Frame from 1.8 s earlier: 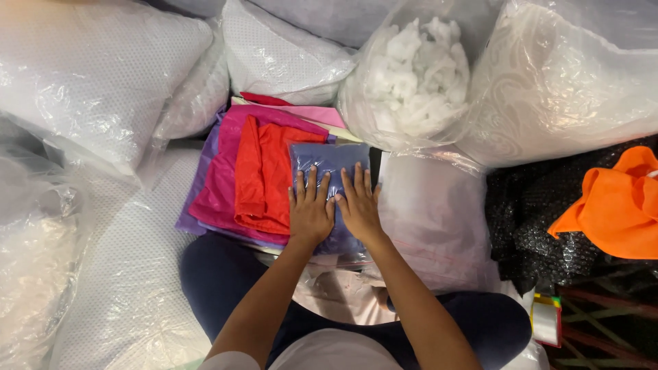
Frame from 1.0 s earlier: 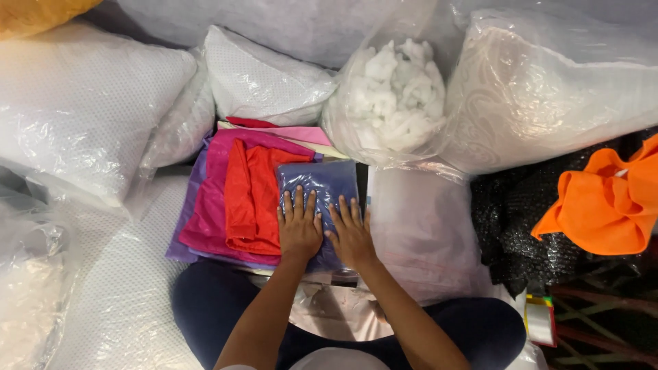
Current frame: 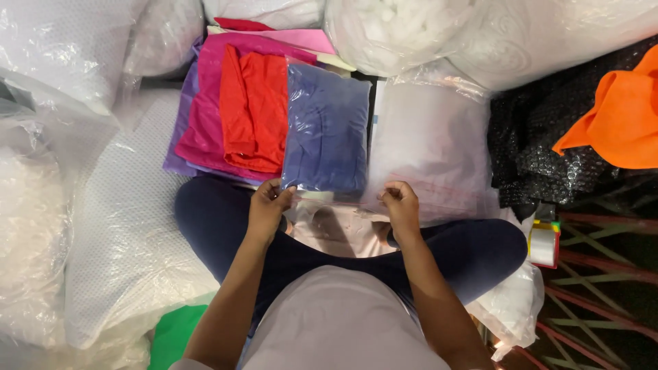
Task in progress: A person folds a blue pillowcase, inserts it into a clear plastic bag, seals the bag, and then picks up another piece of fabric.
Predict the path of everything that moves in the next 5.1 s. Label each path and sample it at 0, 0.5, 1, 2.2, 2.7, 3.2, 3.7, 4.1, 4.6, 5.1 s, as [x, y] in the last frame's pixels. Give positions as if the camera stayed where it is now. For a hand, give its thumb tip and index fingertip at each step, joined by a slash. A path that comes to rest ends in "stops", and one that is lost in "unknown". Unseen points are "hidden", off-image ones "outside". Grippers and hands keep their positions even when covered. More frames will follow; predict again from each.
clear plastic bag with blue pillowcase: [326, 134] [328, 135] [354, 148] [345, 166] stops
left hand: [293, 187]/[288, 181] [286, 172]/[266, 157] [303, 167]/[297, 142] [279, 132]/[283, 131] [295, 133]/[295, 129] [289, 136]/[291, 134] [300, 140]/[295, 136] [308, 152]/[298, 135] [309, 148]/[306, 145] [315, 160]/[311, 139]
right hand: [382, 194]/[384, 186] [378, 194]/[383, 190] [421, 168]/[428, 154] [428, 149]/[428, 150] [433, 140]/[431, 143] [432, 143]/[430, 145] stops

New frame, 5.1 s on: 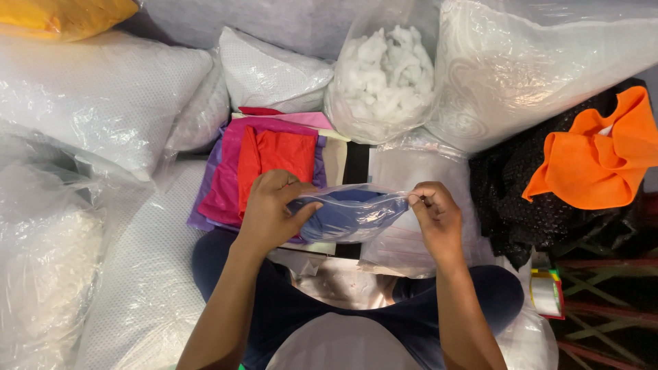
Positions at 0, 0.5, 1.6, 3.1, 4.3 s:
left hand: [318, 207]/[314, 190] [320, 194]/[315, 198] [321, 204]/[318, 195] [347, 206]/[345, 207] [331, 199]/[326, 197]
right hand: [413, 194]/[411, 196] [412, 196]/[410, 197] [413, 200]/[410, 201] [404, 184]/[416, 173] [388, 215]/[384, 215]

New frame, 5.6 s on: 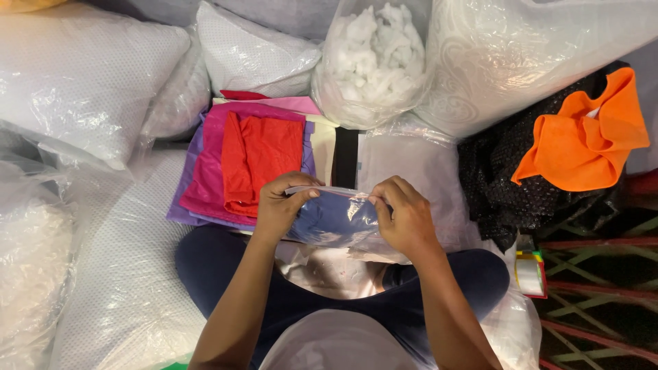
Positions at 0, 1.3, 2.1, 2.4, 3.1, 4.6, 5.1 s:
left hand: [321, 192]/[317, 189] [318, 195]/[318, 185] [312, 177]/[313, 172] stops
right hand: [374, 196]/[374, 199] [362, 195]/[360, 200] [386, 191]/[382, 190] [368, 192]/[364, 187] [356, 192]/[357, 189] [357, 187]/[354, 189] [355, 184]/[354, 186]

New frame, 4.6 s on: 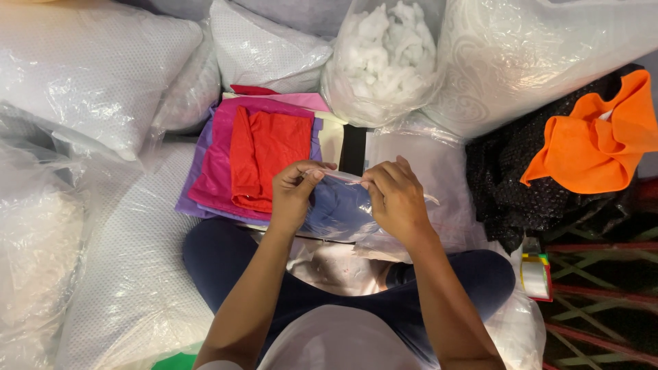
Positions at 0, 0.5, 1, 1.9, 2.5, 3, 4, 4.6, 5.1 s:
left hand: [324, 169]/[325, 169] [323, 171]/[324, 167] [327, 173]/[327, 171] [328, 173]/[328, 173] [328, 176]/[328, 176] [333, 182]/[332, 181] [336, 189]/[333, 181] [327, 182]/[326, 183] [335, 185]/[335, 186]
right hand: [367, 181]/[364, 183] [365, 179]/[364, 181] [357, 184]/[357, 181] [353, 187]/[351, 176] [348, 183]/[347, 182] [343, 180]/[342, 185] [352, 185]/[349, 189] [346, 187]/[344, 188] [344, 185]/[343, 189]

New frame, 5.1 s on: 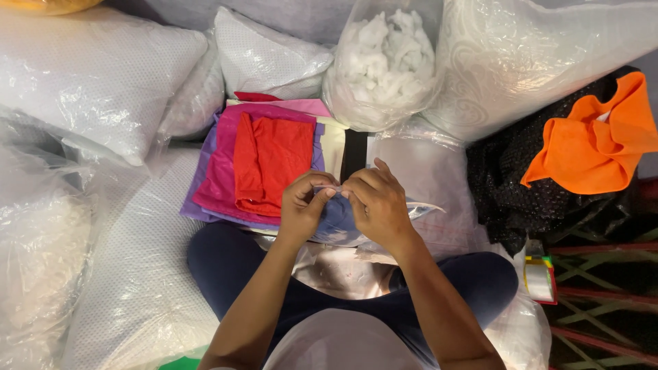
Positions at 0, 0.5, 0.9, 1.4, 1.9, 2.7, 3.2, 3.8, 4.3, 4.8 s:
right hand: [345, 187]/[345, 192] [344, 190]/[341, 191] [355, 189]/[354, 192] [361, 187]/[362, 192] [359, 189]/[358, 191] [351, 189]/[351, 192] [344, 189]/[346, 191] [355, 191]/[354, 194] [353, 190]/[353, 194] [348, 193]/[348, 196]

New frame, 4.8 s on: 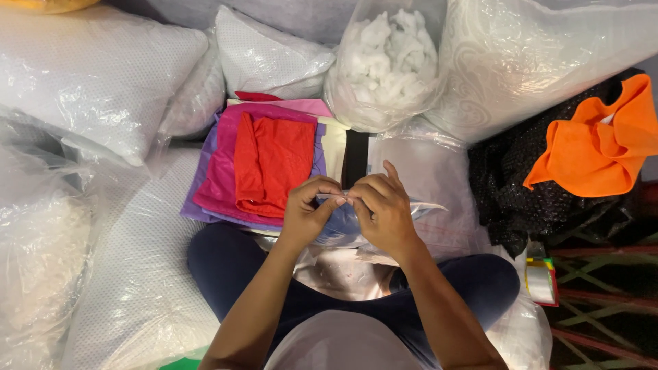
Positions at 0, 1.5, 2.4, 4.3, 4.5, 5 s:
clear plastic bag with blue pillowcase: [344, 219] [346, 216] [349, 210] [345, 184] stops
left hand: [348, 198]/[344, 197] [330, 187]/[338, 193] [305, 168]/[323, 176] [313, 192]/[304, 187] [321, 189]/[317, 184] [324, 188]/[321, 174]
right hand: [350, 195]/[350, 198] [356, 192]/[361, 197] [417, 189]/[414, 191] outside [595, 160]/[604, 144] [627, 168]/[634, 157]

